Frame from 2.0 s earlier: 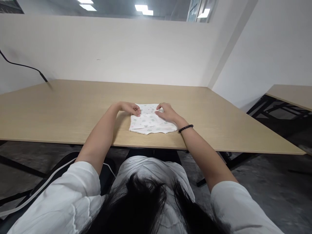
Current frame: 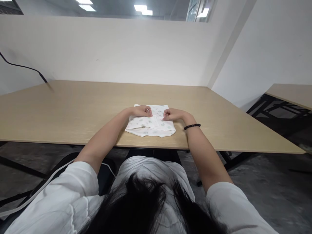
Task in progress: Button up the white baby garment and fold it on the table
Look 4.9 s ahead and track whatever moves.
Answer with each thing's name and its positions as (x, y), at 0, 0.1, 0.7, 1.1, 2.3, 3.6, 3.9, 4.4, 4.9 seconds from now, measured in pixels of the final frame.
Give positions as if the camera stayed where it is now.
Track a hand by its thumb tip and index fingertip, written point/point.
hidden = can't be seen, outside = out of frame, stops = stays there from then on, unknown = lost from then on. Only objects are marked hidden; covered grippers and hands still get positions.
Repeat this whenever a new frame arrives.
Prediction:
left hand: (153, 118)/(151, 116) (155, 116)/(154, 112) (158, 112)/(156, 103) (153, 142)/(152, 125) (130, 130)/(131, 133) (140, 127)/(138, 119) (154, 142)/(152, 127) (164, 149)/(165, 132) (164, 149)/(164, 133)
right hand: (163, 122)/(166, 119) (163, 121)/(164, 118) (159, 114)/(159, 106) (158, 132)/(157, 117) (181, 131)/(180, 134) (170, 126)/(170, 121) (157, 135)/(162, 124) (167, 126)/(170, 119) (167, 125)/(171, 117)

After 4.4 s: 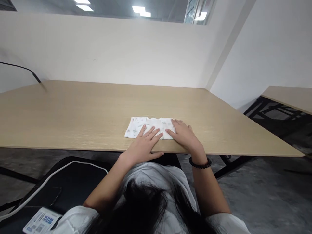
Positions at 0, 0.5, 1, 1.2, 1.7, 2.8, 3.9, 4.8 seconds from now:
left hand: (164, 154)/(164, 136) (163, 154)/(163, 136) (164, 154)/(158, 132) (161, 153)/(155, 130) (148, 138)/(139, 126) (155, 138)/(152, 127) (156, 139)/(152, 127) (136, 128)/(127, 122)
right hand: (167, 130)/(170, 121) (166, 128)/(170, 120) (158, 132)/(159, 122) (157, 136)/(158, 126) (158, 132)/(159, 123) (158, 134)/(153, 128) (157, 134)/(155, 130) (161, 130)/(164, 122)

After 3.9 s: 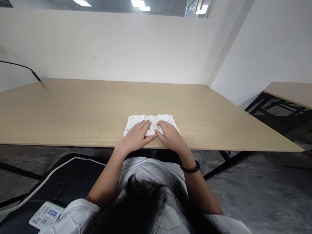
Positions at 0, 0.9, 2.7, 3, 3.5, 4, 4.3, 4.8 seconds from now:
white patterned baby garment: (153, 125) (150, 126) (155, 190) (155, 190) (156, 187) stops
left hand: (156, 136)/(152, 124) (136, 125)/(127, 119) (151, 184)/(155, 180) (152, 182)/(156, 181) (156, 173)/(158, 174) (155, 175)/(157, 177) (153, 177)/(159, 177) (151, 176)/(154, 175)
right hand: (156, 131)/(155, 127) (161, 126)/(164, 119) (158, 181)/(156, 183) (160, 179)/(160, 183) (161, 172)/(161, 175) (162, 170)/(159, 173) (161, 172)/(158, 175) (157, 175)/(154, 175)

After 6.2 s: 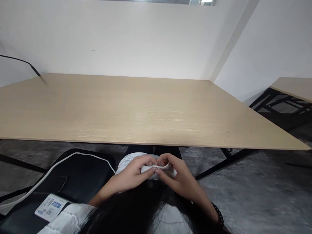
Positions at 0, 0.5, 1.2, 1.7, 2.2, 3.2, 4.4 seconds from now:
white patterned baby garment: (158, 169) (160, 165) (156, 166) (156, 168) (156, 169) (154, 172) (183, 156)
left hand: (157, 169)/(159, 169) (153, 165)/(152, 161) (148, 164)/(153, 168) (151, 172)/(153, 169) (154, 174)/(153, 172) (137, 159)/(138, 158) (128, 94)/(121, 101)
right hand: (158, 172)/(159, 166) (169, 156)/(168, 158) (161, 166)/(155, 165) (159, 168)/(157, 166) (158, 169)/(156, 171) (175, 161)/(171, 160) (253, 112)/(229, 118)

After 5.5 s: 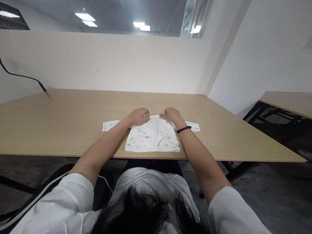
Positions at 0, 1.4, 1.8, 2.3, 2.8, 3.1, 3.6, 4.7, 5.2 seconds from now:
left hand: (150, 119)/(149, 116) (150, 124)/(150, 123) (150, 123)/(149, 123) (150, 125)/(149, 123) (149, 125)/(150, 124) (150, 124)/(149, 124) (150, 124)/(148, 123) (152, 131)/(151, 130) (152, 132)/(148, 131)
right hand: (161, 117)/(165, 118) (154, 124)/(153, 124) (152, 125)/(152, 124) (154, 124)/(157, 123) (153, 124)/(154, 123) (153, 125)/(153, 125) (152, 132)/(157, 128) (156, 131)/(156, 129) (153, 130)/(155, 129)

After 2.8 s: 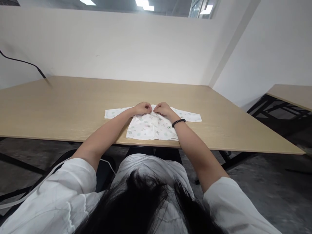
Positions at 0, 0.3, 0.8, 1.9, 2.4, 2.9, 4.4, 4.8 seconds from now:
left hand: (151, 113)/(151, 112) (151, 113)/(151, 112) (152, 112)/(149, 111) (153, 119)/(152, 118) (154, 120)/(149, 119) (153, 119)/(149, 118) (151, 118)/(148, 116) (152, 118)/(150, 115)
right hand: (154, 113)/(155, 111) (154, 113)/(154, 113) (153, 120)/(159, 117) (157, 119)/(158, 118) (155, 118)/(156, 118) stops

